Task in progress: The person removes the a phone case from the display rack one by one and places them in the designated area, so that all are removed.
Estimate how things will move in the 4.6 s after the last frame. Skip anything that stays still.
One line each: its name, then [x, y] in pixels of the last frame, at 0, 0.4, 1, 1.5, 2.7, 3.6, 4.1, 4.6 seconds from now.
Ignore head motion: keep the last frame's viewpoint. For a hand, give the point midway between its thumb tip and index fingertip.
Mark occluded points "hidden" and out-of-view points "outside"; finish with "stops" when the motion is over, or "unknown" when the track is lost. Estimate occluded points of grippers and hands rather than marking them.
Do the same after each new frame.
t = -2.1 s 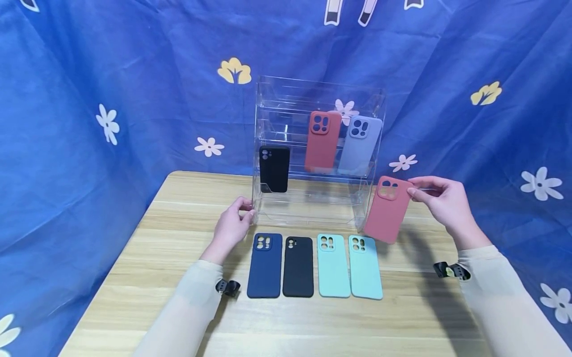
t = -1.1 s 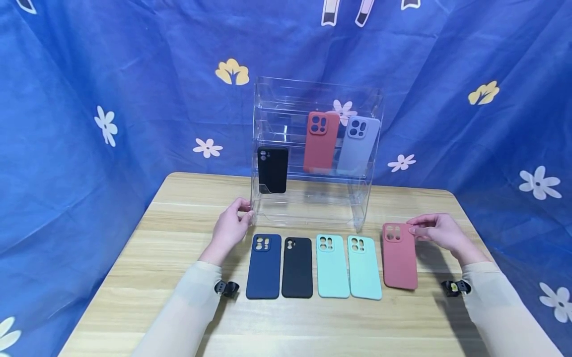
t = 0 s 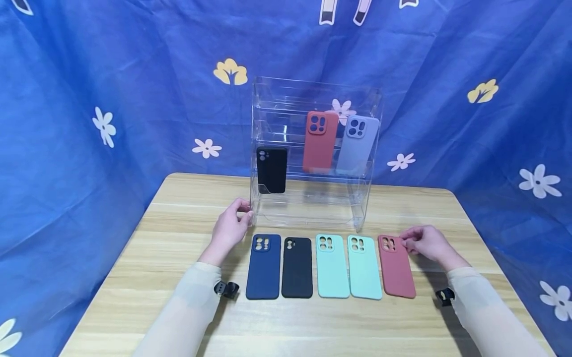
black phone case: [272, 170] [272, 170] [272, 170] [272, 170] [272, 170] [273, 171] [279, 170] [293, 173]
right hand: [389, 242] [389, 240] [367, 219] [338, 195] [276, 155] [268, 152] [276, 154] [292, 158]

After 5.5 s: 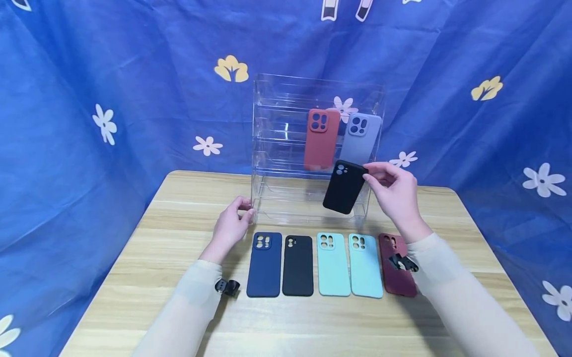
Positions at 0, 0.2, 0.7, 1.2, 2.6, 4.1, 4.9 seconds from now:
black phone case: [345, 187] [356, 192] [388, 207] [420, 232] [428, 265] stops
right hand: [350, 170] [364, 174] [398, 189] [430, 213] [421, 241] [389, 197] [364, 143]

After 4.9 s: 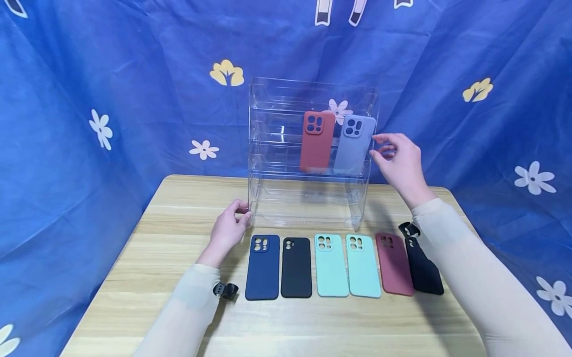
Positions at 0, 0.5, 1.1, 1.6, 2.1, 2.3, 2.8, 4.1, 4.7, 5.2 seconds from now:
lavender phone case: [354, 145] [354, 145] [353, 145] [353, 148] [366, 132] [381, 121] [407, 126] [376, 207] stops
right hand: [359, 144] [360, 119] [357, 122] [359, 123] [383, 109] [400, 100] [429, 106] [371, 185] [369, 193] [370, 194]

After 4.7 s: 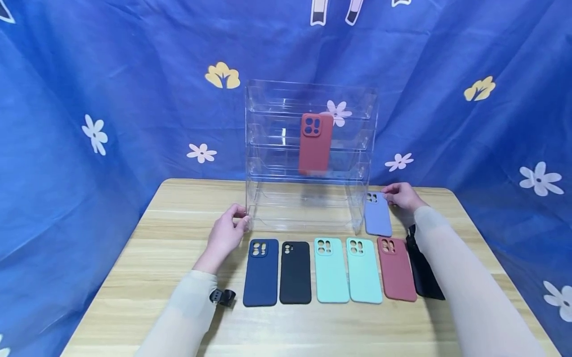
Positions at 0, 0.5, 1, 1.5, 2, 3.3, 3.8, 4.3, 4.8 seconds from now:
dusty red phone case: [316, 144] [316, 144] [316, 144] [316, 144] [316, 144] [316, 145] [327, 137] [392, 118] [430, 141]
right hand: [369, 195] [371, 196] [378, 186] [383, 146] [340, 129] [318, 122] [336, 114] [412, 98] [449, 123]

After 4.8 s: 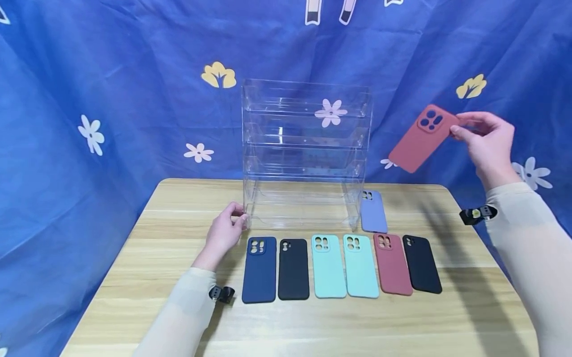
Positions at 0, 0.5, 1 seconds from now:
dusty red phone case: [424, 138] [413, 189] [402, 210]
right hand: [441, 120] [417, 169] [400, 188]

